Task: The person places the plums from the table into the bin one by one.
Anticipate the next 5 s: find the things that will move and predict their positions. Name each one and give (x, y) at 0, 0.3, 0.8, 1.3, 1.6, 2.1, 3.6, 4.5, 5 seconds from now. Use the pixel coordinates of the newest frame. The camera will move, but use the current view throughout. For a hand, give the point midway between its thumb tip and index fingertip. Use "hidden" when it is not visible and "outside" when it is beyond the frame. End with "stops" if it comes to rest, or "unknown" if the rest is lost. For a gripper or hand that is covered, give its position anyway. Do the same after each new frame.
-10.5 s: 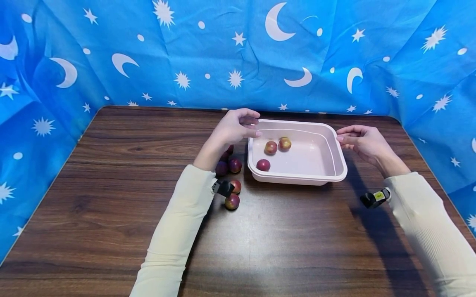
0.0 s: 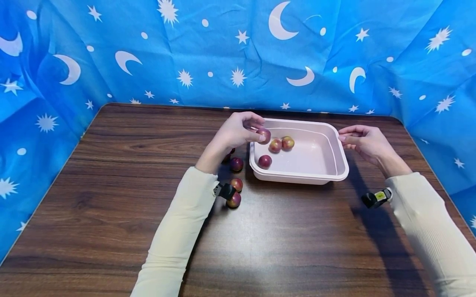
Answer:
dark red plum: (263, 136) (269, 138) (261, 155) stops
left hand: (262, 129) (267, 127) (264, 126) (258, 128) (254, 129) (242, 132) (222, 141) (223, 145) (222, 146)

